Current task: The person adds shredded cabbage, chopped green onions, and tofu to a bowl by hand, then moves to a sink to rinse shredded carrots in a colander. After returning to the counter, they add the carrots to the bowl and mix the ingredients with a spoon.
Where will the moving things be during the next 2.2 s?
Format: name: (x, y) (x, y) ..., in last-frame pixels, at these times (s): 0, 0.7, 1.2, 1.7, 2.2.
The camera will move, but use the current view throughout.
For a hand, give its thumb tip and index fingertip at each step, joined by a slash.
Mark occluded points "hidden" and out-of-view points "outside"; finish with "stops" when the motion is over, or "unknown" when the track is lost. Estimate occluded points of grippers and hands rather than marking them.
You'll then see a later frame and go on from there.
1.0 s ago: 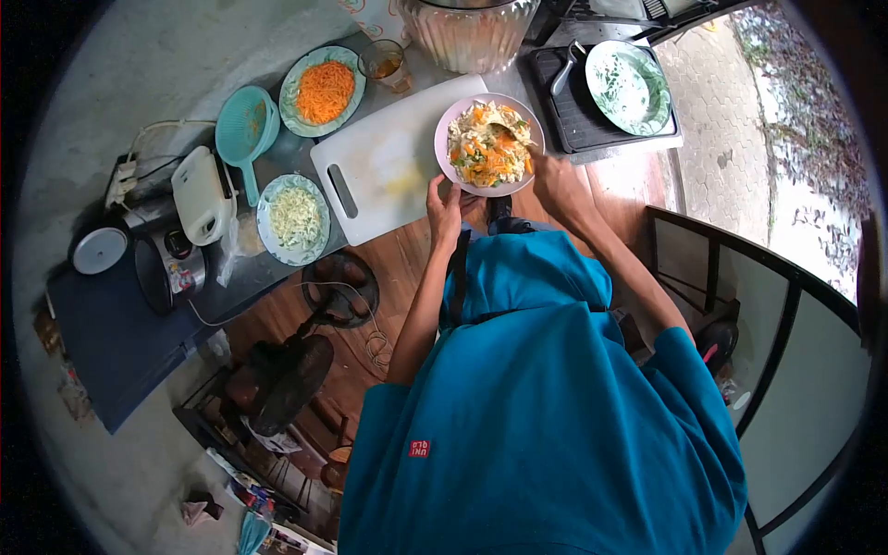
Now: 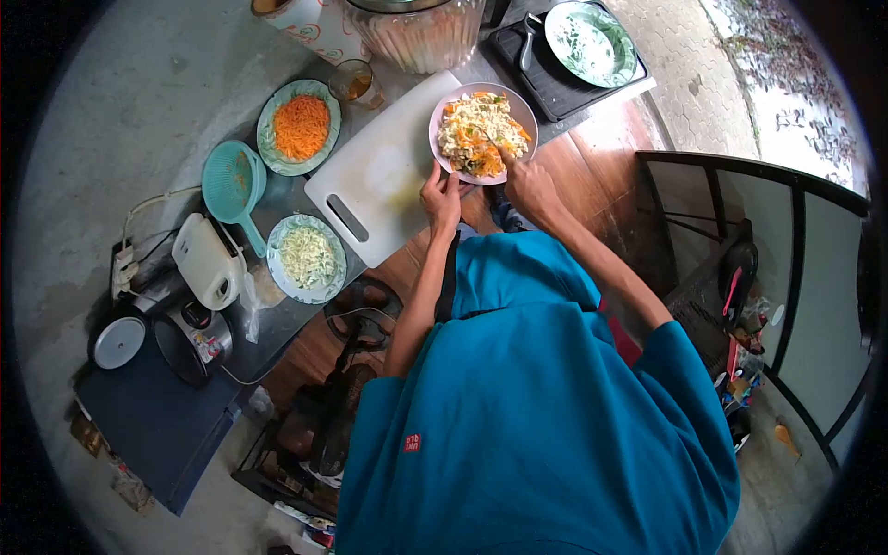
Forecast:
metal spoon: (497, 150) (505, 133) (518, 138) (513, 132) (512, 133)
right hand: (512, 176)/(504, 148) (546, 157)/(524, 135) (558, 168)/(538, 143) (548, 161)/(534, 137) (529, 161)/(520, 148)

